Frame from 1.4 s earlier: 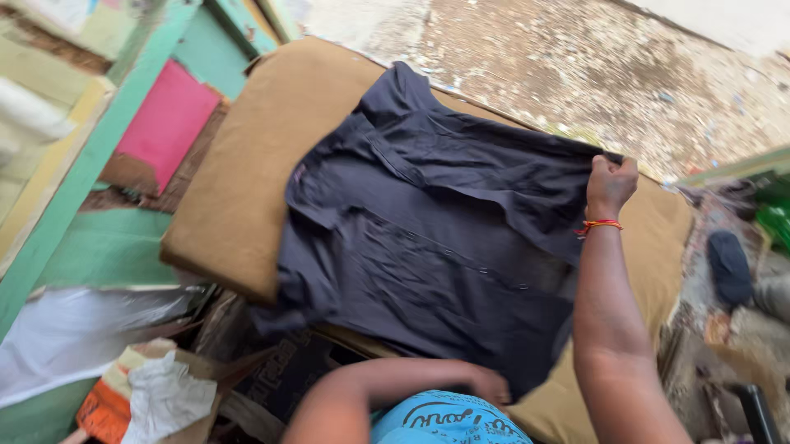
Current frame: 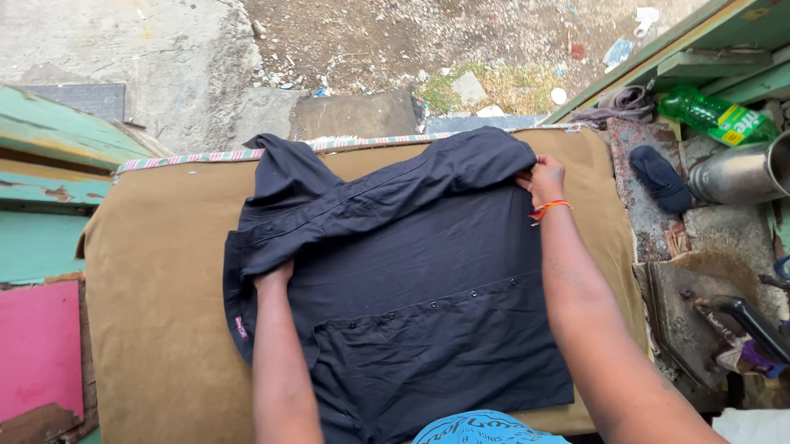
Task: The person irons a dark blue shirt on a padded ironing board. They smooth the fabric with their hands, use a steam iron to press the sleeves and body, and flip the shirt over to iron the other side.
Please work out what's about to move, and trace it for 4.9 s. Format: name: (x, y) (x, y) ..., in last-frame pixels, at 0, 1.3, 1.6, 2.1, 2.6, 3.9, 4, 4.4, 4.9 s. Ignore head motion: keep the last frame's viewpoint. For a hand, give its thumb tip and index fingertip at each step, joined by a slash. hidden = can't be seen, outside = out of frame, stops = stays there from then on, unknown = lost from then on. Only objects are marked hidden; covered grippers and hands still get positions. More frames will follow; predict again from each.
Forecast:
dark blue button-up shirt: (395, 284) (398, 279) (432, 292) (388, 273) (410, 254) (376, 246) (371, 239) (368, 256) (378, 286)
metal iron with black handle: (716, 327) (716, 327) (716, 327) (716, 327) (738, 312) (294, 262) (292, 253) (302, 258) (400, 205)
left hand: (292, 240)/(273, 228) (283, 377)/(281, 391) (305, 352)/(288, 343) (599, 377)/(596, 332) (600, 366)/(602, 329) (243, 277)/(243, 281) (246, 278)/(246, 282) (228, 288)/(233, 296) outside
right hand: (530, 163)/(528, 156) (560, 354)/(567, 365) (555, 315)/(561, 295) (538, 216)/(553, 189) (721, 292)/(738, 295) (253, 249)/(265, 223) (250, 233)/(267, 209) (262, 249)/(269, 215) (383, 197)/(385, 176)

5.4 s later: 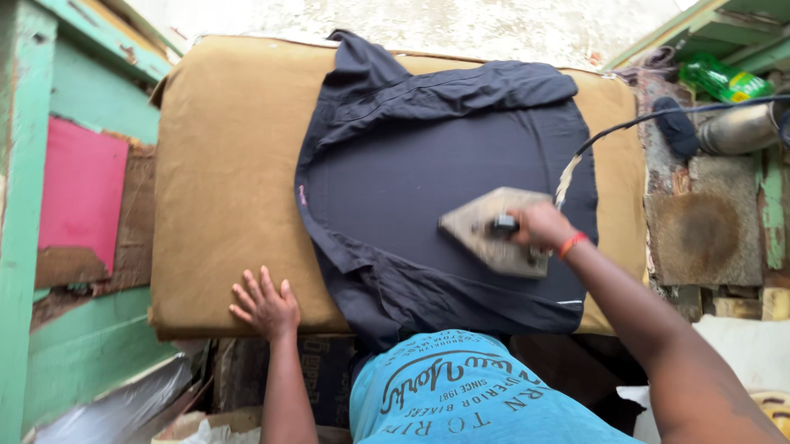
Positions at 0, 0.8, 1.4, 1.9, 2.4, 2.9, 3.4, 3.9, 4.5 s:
dark blue button-up shirt: (444, 191) (444, 191) (444, 191) (444, 191) (444, 191) (441, 188) (433, 183) (438, 182) (451, 177)
metal iron with black handle: (504, 231) (585, 142) (580, 247) (617, 245) (695, 245) (701, 241) stops
left hand: (285, 283)/(261, 269) (295, 289)/(265, 294) (426, 367)/(413, 367) (360, 370)/(348, 369) (221, 284)/(197, 258) (340, 227)/(324, 210) (312, 175)/(307, 179) (312, 190)/(302, 192) (431, 286)/(421, 282)
right hand: (509, 239)/(511, 227) (601, 129)/(605, 91) (602, 237)/(594, 203) (643, 234)/(644, 201) (702, 243)/(705, 241) (525, 342)/(528, 336) (585, 216)/(580, 212) (574, 166)/(574, 172) (586, 244)/(583, 260)

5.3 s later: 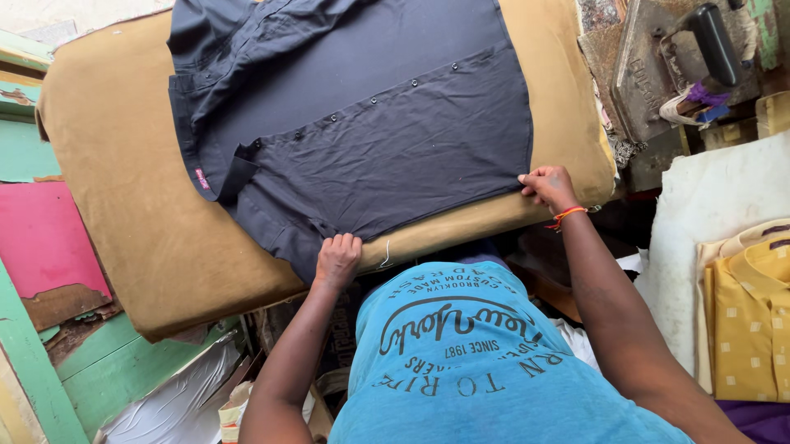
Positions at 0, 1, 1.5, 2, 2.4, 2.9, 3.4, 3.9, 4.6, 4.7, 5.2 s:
dark blue button-up shirt: (352, 117) (336, 122) (312, 116) (310, 110) (310, 141) (312, 144) (288, 139) (281, 127) (269, 126) (269, 129) (244, 132)
metal iron with black handle: (676, 64) (676, 64) (676, 64) (676, 64) (676, 64) (575, 110) (359, 190) (247, 210) (237, 210) (235, 210) (229, 204)
left hand: (352, 249)/(353, 249) (227, 298)/(229, 295) (297, 221)/(268, 154) (296, 216)/(264, 143) (396, 228)/(366, 208) (499, 217)/(492, 185) (210, 264)/(180, 248) (201, 187)/(192, 199) (192, 179)/(198, 180) (191, 181)/(196, 183) (221, 248)/(225, 263)
right hand: (523, 177)/(528, 183) (323, 230)/(316, 200) (326, 206)/(318, 175) (452, 100)/(460, 56) (641, 59)/(669, 17) (540, 113)/(551, 86) (340, 213)/(350, 186) (226, 239)/(240, 206) (215, 238)/(231, 208) (211, 237)/(228, 208) (206, 229)/(221, 202)

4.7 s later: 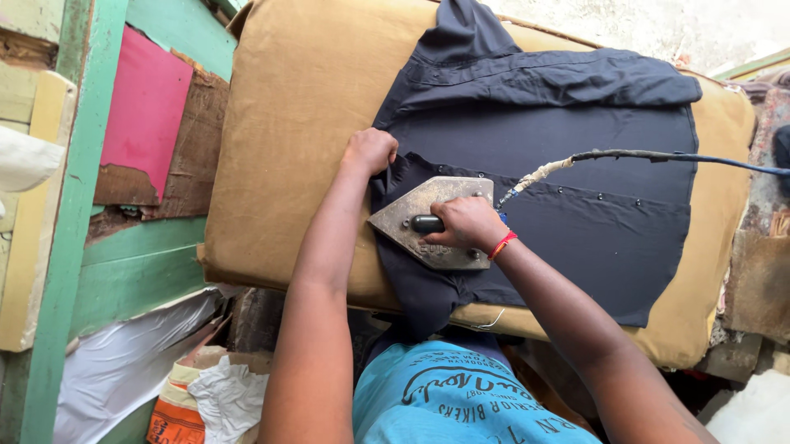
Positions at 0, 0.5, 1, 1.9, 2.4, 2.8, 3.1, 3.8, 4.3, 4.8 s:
dark blue button-up shirt: (531, 179) (542, 183) (560, 184) (533, 197) (539, 210) (556, 224) (523, 192) (587, 213) (581, 220) (585, 205)
metal iron with black handle: (439, 223) (442, 213) (438, 227) (507, 258) (501, 283) (518, 302) (517, 308) (567, 304) (647, 328) (656, 318)
left hand: (386, 156)/(390, 160) (373, 233)/(365, 249) (395, 261)/(396, 266) (451, 282)/(453, 293) (452, 287)/(453, 294) (473, 301)/(468, 304) (526, 305)/(529, 300) (567, 316)/(565, 307) (660, 343)/(674, 332) (545, 261)/(555, 230)
right hand: (422, 244)/(445, 222) (421, 233)/(444, 214) (431, 261)/(445, 231) (512, 267)/(492, 236) (500, 295)/(510, 245) (582, 315)/(586, 324) (635, 331)/(621, 340) (635, 340)/(632, 352) (705, 345)/(696, 343) (646, 308)/(666, 309)

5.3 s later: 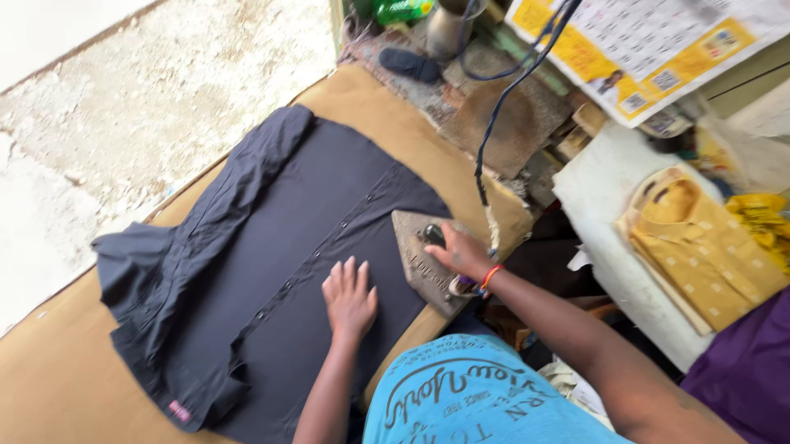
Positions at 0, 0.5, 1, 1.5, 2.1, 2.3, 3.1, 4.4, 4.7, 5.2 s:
dark blue button-up shirt: (284, 271) (272, 276) (272, 269) (295, 260) (289, 273) (294, 279) (286, 327) (264, 309) (265, 313) (279, 311)
metal iron with black handle: (438, 257) (406, 219) (388, 184) (431, 195) (453, 249) (448, 252) (343, 287) (231, 388) (227, 389) (208, 400)
left hand: (373, 290)/(362, 264) (362, 233)/(357, 203) (296, 311)/(274, 289) (394, 324)/(370, 301) (395, 334)/(375, 312) (400, 331)/(379, 310) (304, 348)/(288, 321) (203, 390)/(209, 397) outside outside
right hand: (427, 246)/(443, 231) (400, 208)/(415, 191) (381, 176)/(385, 158) (429, 184)/(413, 149) (458, 263)/(447, 244) (460, 266)/(453, 253) (351, 285)/(344, 264) (251, 388)/(250, 363) (241, 388)/(242, 363) (201, 391)/(185, 372)

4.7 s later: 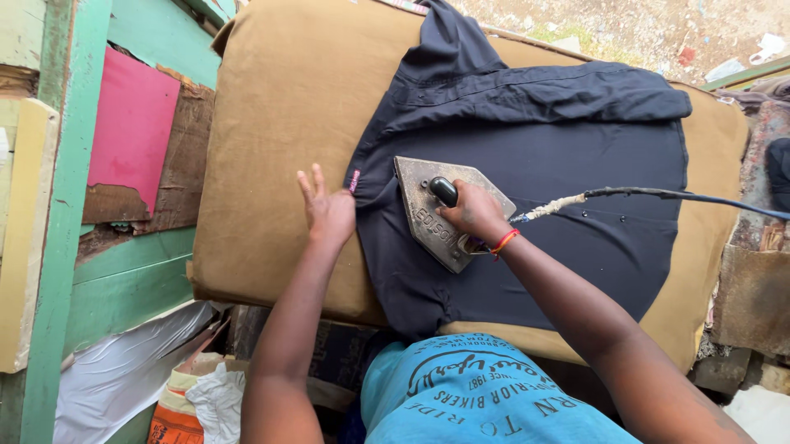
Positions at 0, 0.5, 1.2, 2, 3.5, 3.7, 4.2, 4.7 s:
dark blue button-up shirt: (518, 191) (507, 195) (502, 198) (514, 202) (491, 235) (480, 243) (500, 226) (470, 236)
metal iron with black handle: (451, 210) (449, 202) (548, 288) (759, 335) (772, 322) stops
left hand: (344, 204)/(340, 200) (355, 237)/(353, 247) (346, 255)/(342, 258) (339, 250)/(332, 255) (316, 288)/(304, 281) (310, 291)/(314, 285) (320, 280)/(318, 277) (316, 227)/(312, 236)
right hand: (437, 211)/(451, 195) (447, 193)/(440, 161) (552, 281)/(556, 251) outside (627, 343)/(633, 348) (613, 319)/(612, 304) (659, 355)/(654, 346) (553, 113)/(560, 102)

